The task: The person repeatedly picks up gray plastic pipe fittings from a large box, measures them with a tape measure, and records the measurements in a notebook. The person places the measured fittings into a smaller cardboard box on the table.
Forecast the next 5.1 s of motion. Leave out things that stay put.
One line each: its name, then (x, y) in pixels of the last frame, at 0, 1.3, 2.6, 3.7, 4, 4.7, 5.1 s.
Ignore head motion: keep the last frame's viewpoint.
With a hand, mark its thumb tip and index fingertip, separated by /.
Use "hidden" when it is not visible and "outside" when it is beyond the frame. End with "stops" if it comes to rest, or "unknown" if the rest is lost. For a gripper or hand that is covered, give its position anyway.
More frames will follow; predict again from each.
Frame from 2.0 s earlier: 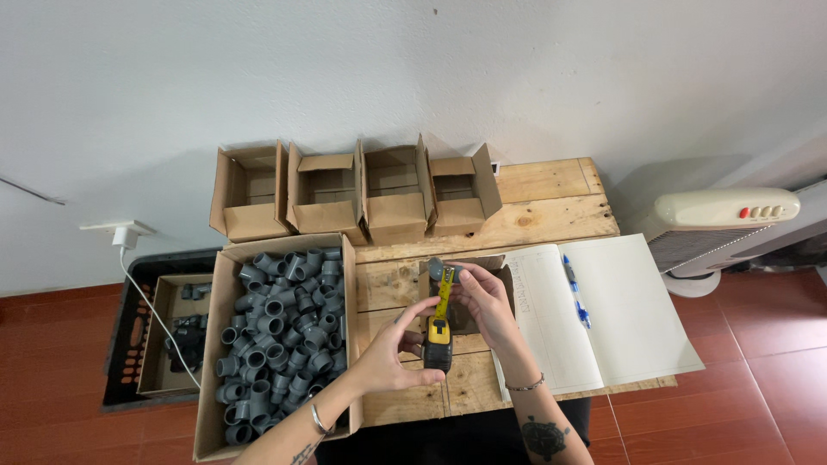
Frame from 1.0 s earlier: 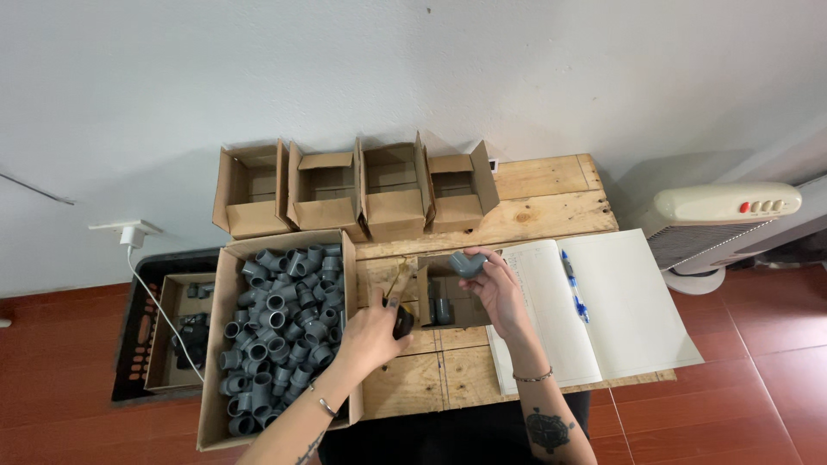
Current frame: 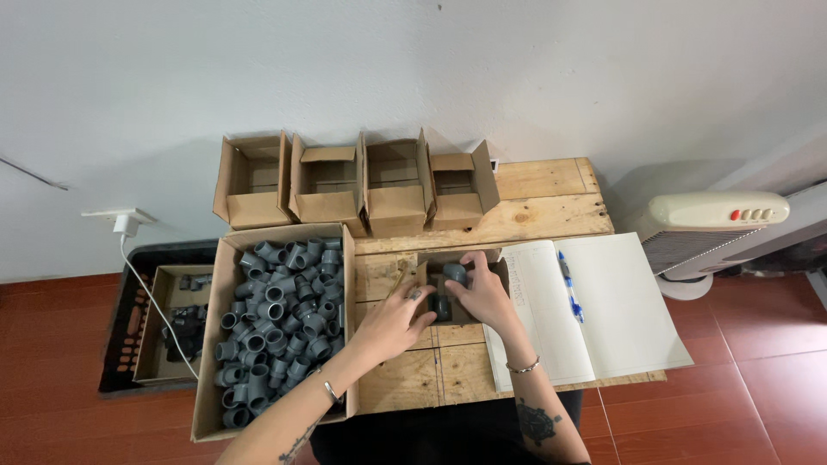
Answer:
gray plastic elbow fitting: (455, 274) (438, 279) stops
gray plastic elbow fitting: hidden hidden hidden hidden hidden (286, 292) (375, 301)
left hand: (436, 312)/(435, 289) (427, 318)/(432, 288) (426, 317)/(431, 288) (427, 319)/(430, 289) (406, 294)/(408, 269) (294, 303)/(281, 282) (369, 320)/(370, 284)
right hand: (449, 283)/(458, 261) (564, 270)/(569, 254) (556, 259)/(556, 257) (584, 274)/(560, 263) (546, 273)/(532, 265) (506, 284)/(490, 281) (446, 306)/(432, 290)

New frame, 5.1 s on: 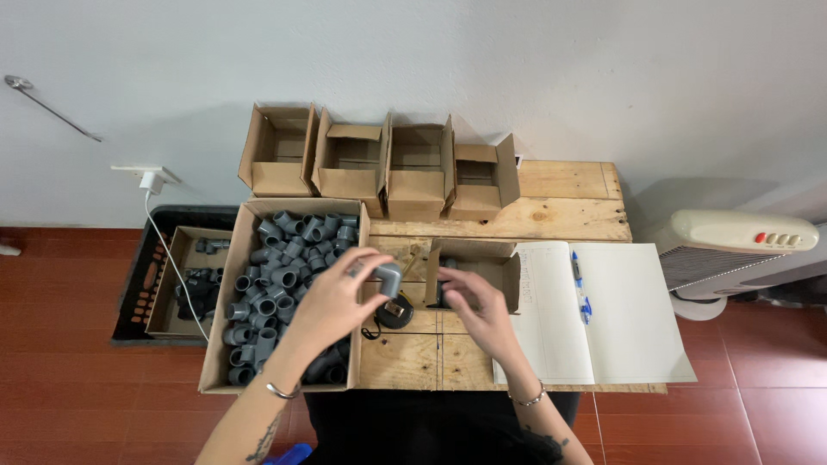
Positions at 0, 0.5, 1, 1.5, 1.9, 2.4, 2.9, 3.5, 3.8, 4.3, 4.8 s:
yellow and black tape measure: (394, 311) (404, 309) (404, 284) (442, 307) (438, 305) (438, 304) (437, 305) (440, 307) stops
gray plastic elbow fitting: (386, 276) (466, 261) (472, 259) (478, 252) (476, 251) (475, 252) (477, 252) (479, 250) stops
left hand: (378, 294)/(383, 259) (411, 330)/(402, 286) (414, 308)/(401, 272) (448, 340)/(457, 266) (444, 341)/(454, 273) (441, 339)/(453, 273) (442, 340)/(453, 273) (444, 341)/(453, 272) (446, 345)/(457, 272) stops
right hand: (455, 289)/(444, 273) (455, 271)/(460, 244) (465, 266)/(473, 243) (474, 260)/(481, 238) (472, 260)/(475, 240) (471, 260)/(474, 239) (471, 260)/(475, 240) (472, 262)/(476, 239) (486, 252)/(480, 237) stops

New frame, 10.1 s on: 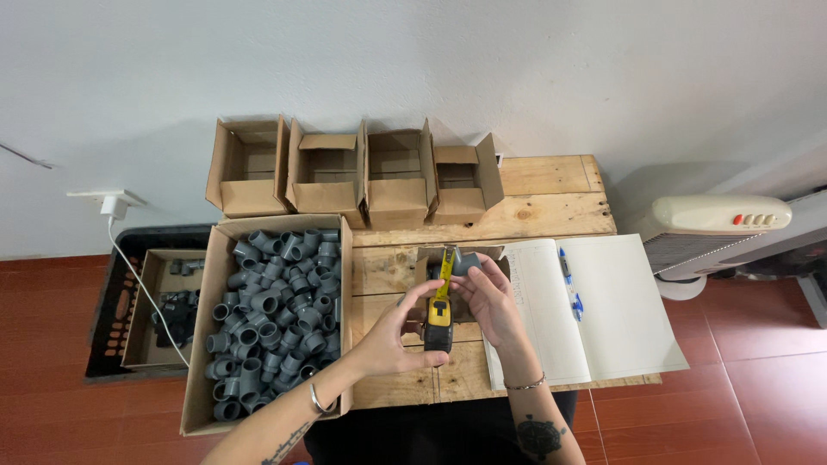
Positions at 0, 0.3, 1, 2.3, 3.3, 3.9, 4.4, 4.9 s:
left hand: (448, 365)/(445, 283) (449, 358)/(442, 280) (450, 359)/(441, 295) (450, 376)/(454, 297) (451, 377)/(455, 300) (451, 368)/(452, 292) stops
right hand: (472, 270)/(464, 256) (464, 273)/(463, 255) (464, 273)/(462, 255) (489, 264)/(468, 262) (488, 264)/(464, 259) (477, 268)/(466, 259) stops

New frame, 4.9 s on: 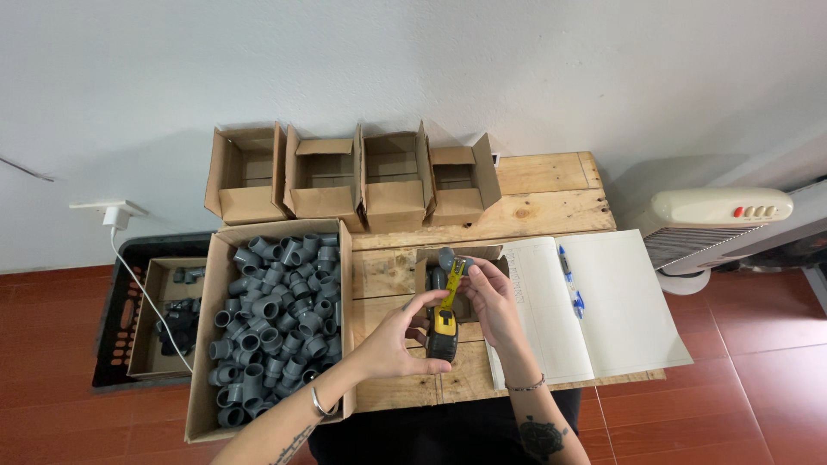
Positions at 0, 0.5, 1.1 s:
yellow and black tape measure: (443, 335) (441, 333) (392, 310)
left hand: (450, 370)/(450, 293) (448, 369)/(449, 295) (395, 329)/(391, 295)
right hand: (472, 270)/(459, 261) (472, 269)/(459, 259) (489, 264)/(476, 247)

